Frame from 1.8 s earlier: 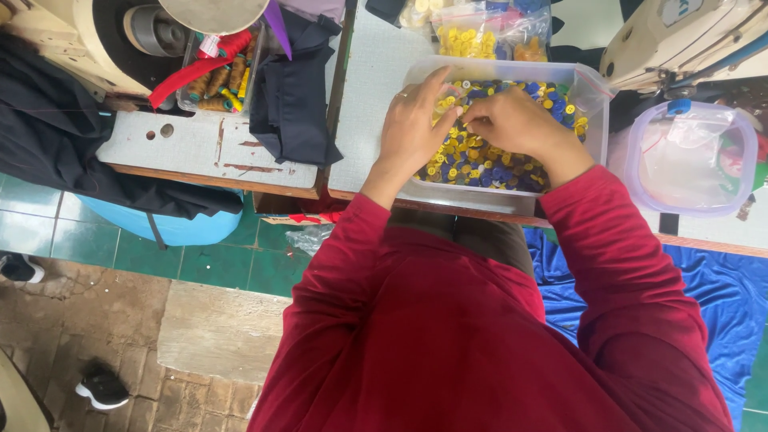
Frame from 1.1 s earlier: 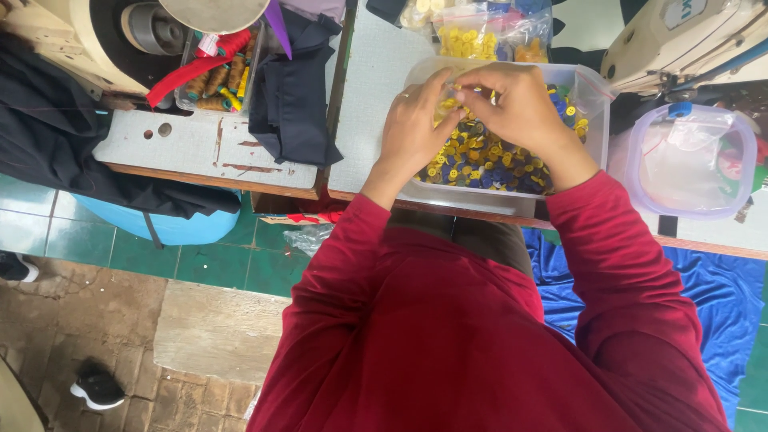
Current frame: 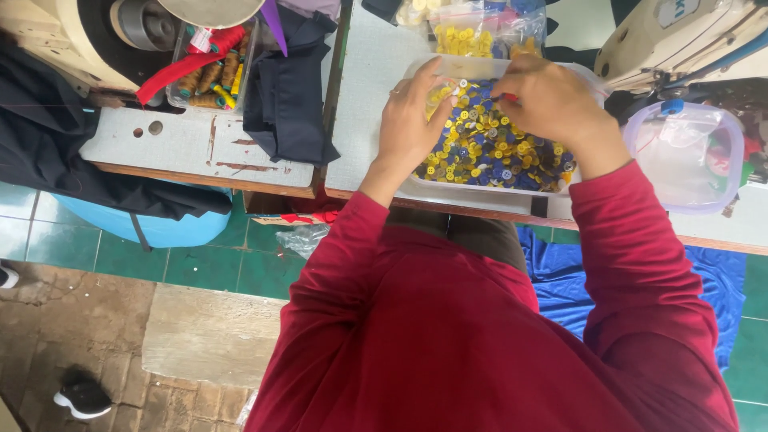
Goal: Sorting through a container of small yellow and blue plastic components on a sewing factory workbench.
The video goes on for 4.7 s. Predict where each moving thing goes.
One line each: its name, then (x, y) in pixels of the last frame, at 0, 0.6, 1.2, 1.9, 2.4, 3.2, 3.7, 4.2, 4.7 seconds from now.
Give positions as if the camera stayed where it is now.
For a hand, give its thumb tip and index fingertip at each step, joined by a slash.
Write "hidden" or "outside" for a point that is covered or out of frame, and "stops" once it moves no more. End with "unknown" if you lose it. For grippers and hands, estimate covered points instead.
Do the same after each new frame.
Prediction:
right hand: (501, 101)/(492, 93) (476, 109)/(475, 112) (457, 115)/(464, 125) (453, 94)/(453, 89) (454, 140)/(448, 140) (445, 150)/(432, 153) (442, 150)/(450, 156) (435, 153)/(441, 156) (461, 114)/(464, 113)

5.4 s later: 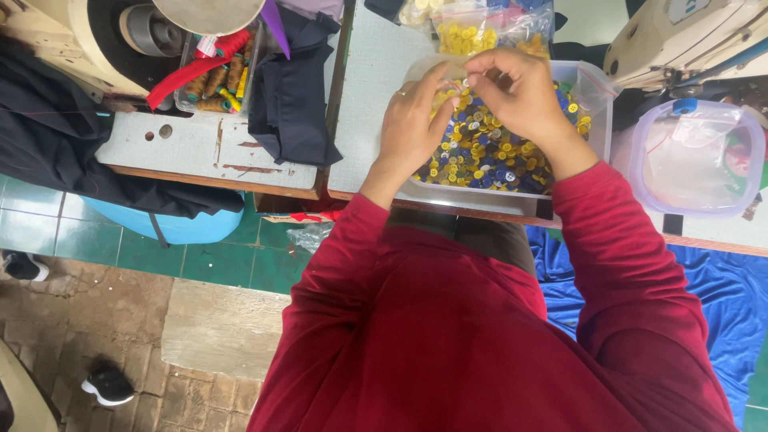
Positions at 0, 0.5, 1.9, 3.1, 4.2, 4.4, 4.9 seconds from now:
small zip bag of yellow buttons: (448, 94) (455, 122) (484, 113) (480, 119) (479, 130) (478, 130) (483, 121)
left hand: (455, 98)/(447, 65) (456, 99)/(458, 52) (487, 136)/(476, 115) (479, 107)/(475, 102) (483, 112)/(483, 111) (484, 110)/(481, 110) (484, 104)/(483, 106)
right hand: (470, 75)/(465, 69) (458, 120)/(449, 75) (495, 104)/(504, 98) (502, 105)/(503, 97) (495, 111)/(496, 109) (494, 109)/(495, 106) (492, 106)/(494, 100)

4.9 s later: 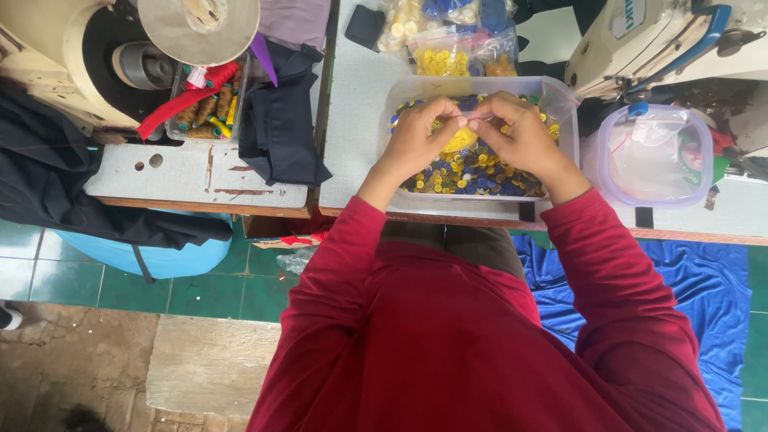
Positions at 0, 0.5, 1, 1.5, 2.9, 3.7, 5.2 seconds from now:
small zip bag of yellow buttons: (461, 136) (461, 143) (500, 44) (474, 61) (485, 59) stops
small clear zip bag: hidden hidden hidden hidden hidden (686, 118) (453, 118)
left hand: (461, 120)/(460, 122) (461, 125)/(462, 128) (460, 130)/(454, 97) (448, 154)/(447, 124) (435, 133)/(431, 126) (439, 139)/(432, 125) (453, 129)/(441, 135)
right hand: (468, 121)/(470, 116) (466, 126)/(468, 123) (524, 32)/(526, 37) (495, 56)/(488, 52) (632, 125)/(655, 131) (694, 137)/(691, 152) (478, 118)/(463, 115)

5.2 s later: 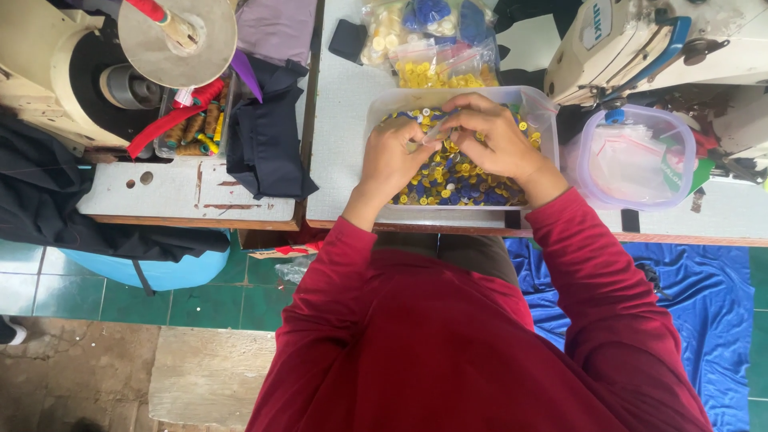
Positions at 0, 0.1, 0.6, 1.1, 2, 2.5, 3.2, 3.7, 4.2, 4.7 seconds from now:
small clear zip bag: (432, 132) (432, 136) (444, 142) (442, 132) (420, 127) (421, 128) (419, 129) (421, 129) (425, 135) (423, 125)
left hand: (433, 142)/(421, 149) (436, 144)/(422, 149) (452, 161)/(446, 113) (446, 146)/(447, 108) (429, 143)/(422, 113) (428, 143)/(423, 114) (428, 143)/(422, 113) (430, 143)/(426, 111) (431, 149)/(427, 118) (436, 143)/(424, 106)
right hand: (456, 132)/(441, 129) (451, 134)/(437, 139) (450, 135)/(441, 126) (452, 124)/(448, 115) (496, 151)/(489, 140) (488, 136)/(483, 127) (485, 146)/(482, 132) (479, 139)/(479, 129) (432, 126)/(426, 123) (516, 115)/(510, 108)

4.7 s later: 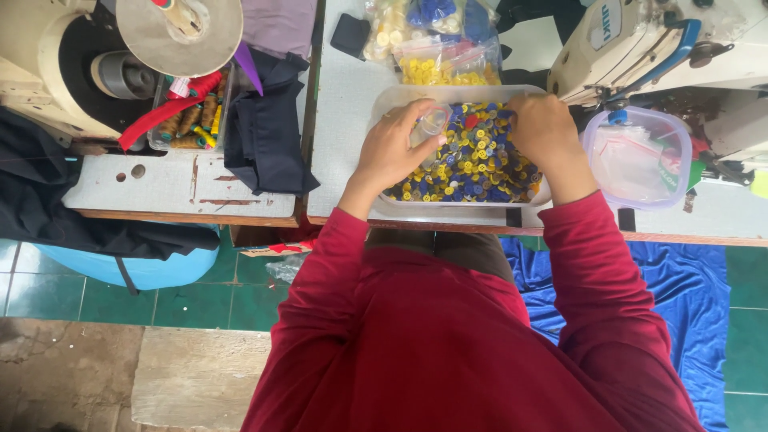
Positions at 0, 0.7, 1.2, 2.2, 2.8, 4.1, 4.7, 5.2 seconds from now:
right hand: (519, 115)/(513, 108) (480, 125)/(470, 115) (450, 114)/(441, 109) (525, 130)/(515, 128) (489, 137)/(482, 137) (466, 164)/(462, 160) (473, 143)/(464, 144) (469, 115)/(462, 111)

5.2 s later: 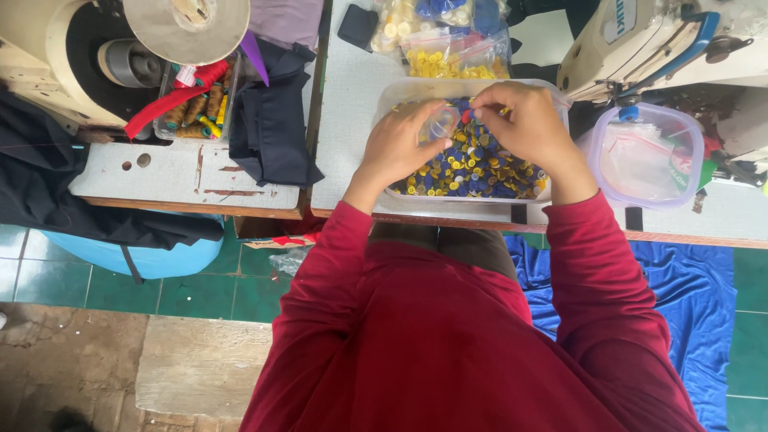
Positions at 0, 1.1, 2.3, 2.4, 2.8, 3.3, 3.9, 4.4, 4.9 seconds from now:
right hand: (480, 110)/(473, 106) (482, 123)/(476, 113) (488, 122)/(473, 119) (493, 126)/(480, 124) (483, 132)/(477, 127) (482, 125)/(477, 116) (472, 133)/(460, 132) (479, 130)/(474, 128) (478, 109)/(476, 110)

